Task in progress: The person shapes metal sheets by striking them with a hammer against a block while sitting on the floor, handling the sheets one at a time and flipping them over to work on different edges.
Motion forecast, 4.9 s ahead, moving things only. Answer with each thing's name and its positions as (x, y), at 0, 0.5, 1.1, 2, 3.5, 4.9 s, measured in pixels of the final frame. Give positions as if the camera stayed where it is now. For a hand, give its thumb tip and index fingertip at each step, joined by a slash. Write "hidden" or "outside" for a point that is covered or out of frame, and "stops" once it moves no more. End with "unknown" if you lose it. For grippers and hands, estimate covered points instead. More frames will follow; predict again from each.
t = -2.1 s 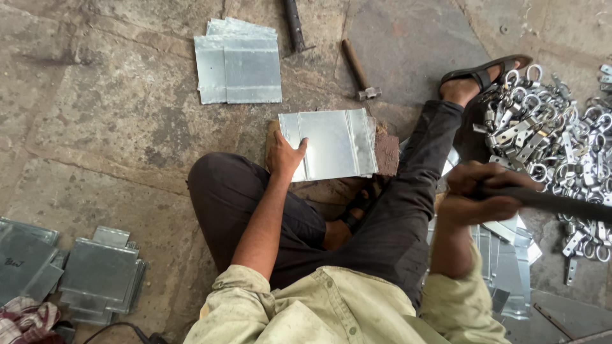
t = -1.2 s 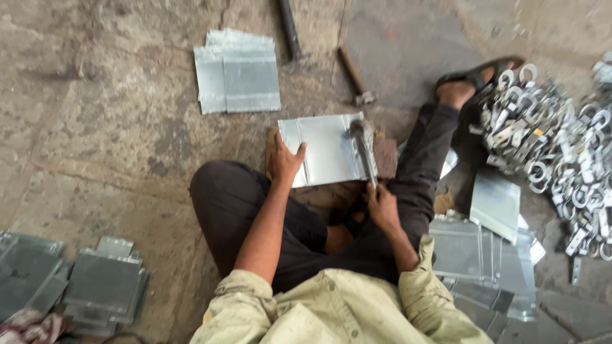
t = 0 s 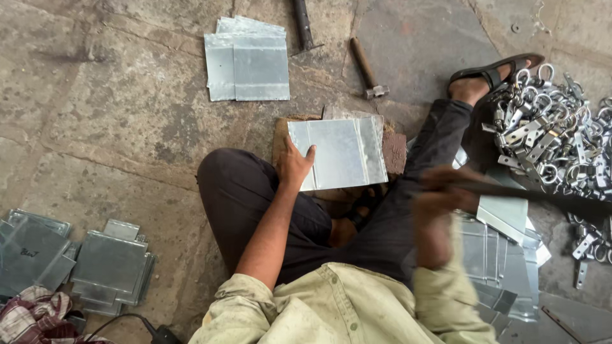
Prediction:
creased galvanized metal sheet: (338, 154) (338, 151) (337, 151) (337, 150) (338, 121) (354, 133)
ball-peen hammer with metal handle: (545, 199) (538, 146) (466, 96) (472, 138) (402, 173) (411, 183)
left hand: (314, 147)/(286, 135) (316, 145)/(289, 135) (315, 143)/(288, 132) (315, 142)/(286, 131) (310, 145)/(298, 153) (335, 140)/(316, 121)
right hand: (446, 176)/(432, 166) (501, 179)/(468, 169) (444, 156)/(431, 161) (440, 172)/(429, 170) (393, 190)/(392, 202) (407, 193)/(407, 185)

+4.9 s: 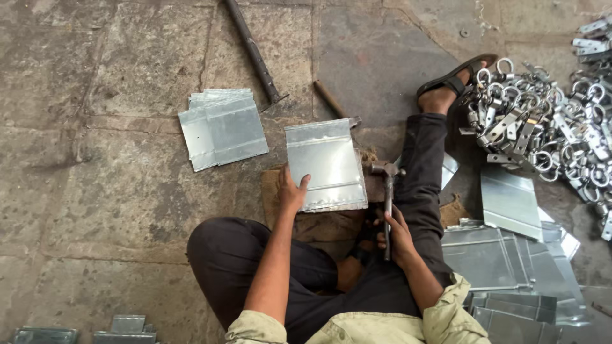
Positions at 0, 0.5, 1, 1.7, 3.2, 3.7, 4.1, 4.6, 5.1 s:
creased galvanized metal sheet: (325, 166) (311, 158) (316, 151) (313, 148) (315, 147) (308, 147) (308, 150) (307, 150) (305, 154)
ball-peen hammer with metal handle: (388, 203) (387, 204) (383, 200) (363, 205) (347, 207) (328, 210) (344, 215) (339, 221) (335, 215)
left hand: (309, 177)/(288, 163) (299, 172)/(280, 166) (301, 163)/(279, 156) (301, 164)/(284, 159) (298, 163)/(281, 158) (288, 162)/(271, 158) (290, 165)/(275, 161) (297, 167)/(270, 163) (298, 172)/(273, 165)
right hand: (387, 214)/(386, 205) (382, 218)/(391, 195) (379, 220)/(388, 199) (358, 221)/(361, 200) (344, 230)/(346, 209) (336, 228)/(339, 207) (342, 232)/(348, 214) (334, 231)/(345, 207) (331, 229)/(336, 204)

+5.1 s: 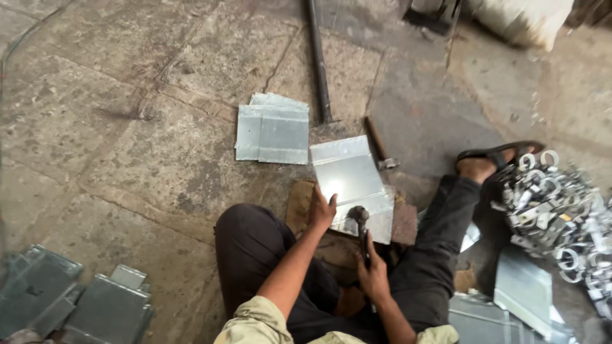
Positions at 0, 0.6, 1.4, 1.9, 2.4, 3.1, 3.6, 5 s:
creased galvanized metal sheet: (348, 179) (337, 182) (318, 178) (339, 171) (329, 177) (342, 178) (339, 195) (341, 182)
ball-peen hammer with metal handle: (363, 241) (357, 241) (333, 233) (358, 227) (354, 219) (370, 237) (386, 229) (392, 245)
left hand: (336, 192)/(316, 179) (333, 208)/(311, 192) (331, 213)/(308, 198) (334, 213)/(314, 200) (326, 197)/(309, 185) (324, 163)/(305, 138) (314, 189)/(305, 180) (315, 184)/(303, 176)
right hand: (356, 254)/(368, 231) (354, 254)/(364, 230) (346, 230)/(353, 210) (372, 206)/(377, 193) (384, 193)/(389, 184) (368, 250)/(373, 241) (382, 240)/(386, 233) (391, 255)/(388, 259)

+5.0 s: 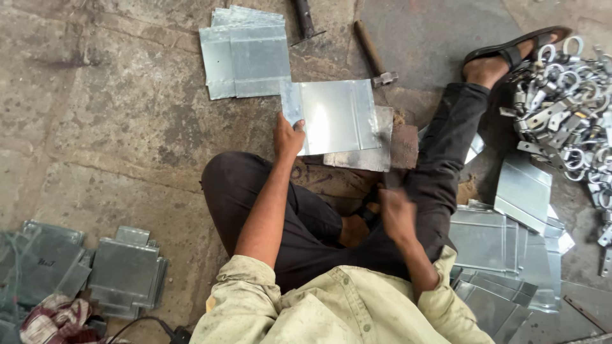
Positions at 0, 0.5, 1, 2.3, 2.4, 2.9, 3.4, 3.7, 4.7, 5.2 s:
creased galvanized metal sheet: (331, 117) (330, 119) (328, 116) (336, 118) (334, 119) (337, 119) (335, 122) (338, 124) (337, 130) (336, 132)
ball-peen hammer with metal handle: (393, 182) (574, 267) (568, 198) (547, 144) (605, 220) (472, 131) (381, 162) (599, 179) (434, 159) outside
right hand: (392, 193)/(389, 197) (493, 225)/(471, 199) (535, 213)/(493, 203) (499, 198)/(478, 184) (559, 230)/(517, 197) (460, 179)/(448, 181) (396, 185)/(391, 193) (534, 209)/(504, 186) (423, 179)/(416, 176) (551, 212)/(516, 178)

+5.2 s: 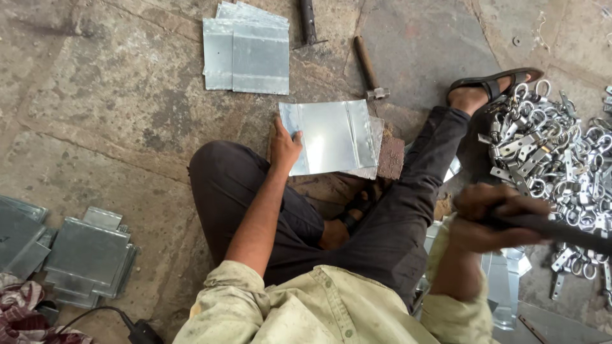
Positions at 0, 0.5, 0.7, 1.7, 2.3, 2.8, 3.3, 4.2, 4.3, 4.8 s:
creased galvanized metal sheet: (328, 138) (329, 146) (327, 142) (325, 146) (325, 151) (327, 151) (327, 151) (325, 152) (321, 152) (327, 149)
ball-peen hammer with metal handle: (577, 237) (510, 144) (572, 230) (400, 152) (372, 164) (422, 161) (570, 180) (410, 155) (364, 151) (485, 179)
left hand: (300, 132)/(275, 112) (300, 137)/(277, 118) (299, 137)/(275, 120) (297, 140)/(274, 122) (297, 141)/(273, 120) (297, 145)/(275, 129) stops
right hand: (525, 232)/(497, 200) (476, 194)/(452, 194) (488, 220)/(466, 196) (396, 188)/(388, 198) (377, 189)/(370, 200) (401, 179)/(398, 173) (531, 194)/(491, 176) (405, 174)/(394, 171) (375, 166)/(368, 177) (444, 181)/(427, 161)

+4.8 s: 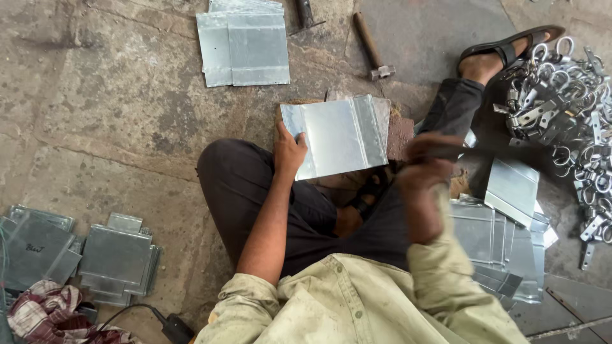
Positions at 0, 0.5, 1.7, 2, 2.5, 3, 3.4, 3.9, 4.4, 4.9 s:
creased galvanized metal sheet: (334, 137) (335, 137) (329, 112) (346, 92) (358, 109) (348, 114) (352, 124) (357, 134) (353, 134) (326, 110)
ball-peen hammer with metal handle: (497, 155) (458, 90) (412, 136) (406, 165) (409, 166) (408, 170) (408, 169) (408, 171) (410, 171) (412, 161)
left hand: (303, 135)/(283, 123) (305, 133)/(281, 119) (296, 114)/(277, 101) (312, 125)/(303, 118) (298, 126)/(307, 112) (295, 133)/(300, 112) (297, 122)/(313, 111) (309, 123)/(309, 111) (315, 129)/(308, 126) (305, 118)/(279, 116)
right hand: (452, 161)/(434, 141) (436, 136)/(418, 145) (416, 167)/(405, 181) (402, 180)/(392, 193) (421, 180)/(397, 192) (420, 180)/(397, 193) (420, 180)/(397, 193) (419, 180)/(397, 193) (415, 179)/(398, 193) (404, 184)/(396, 197)

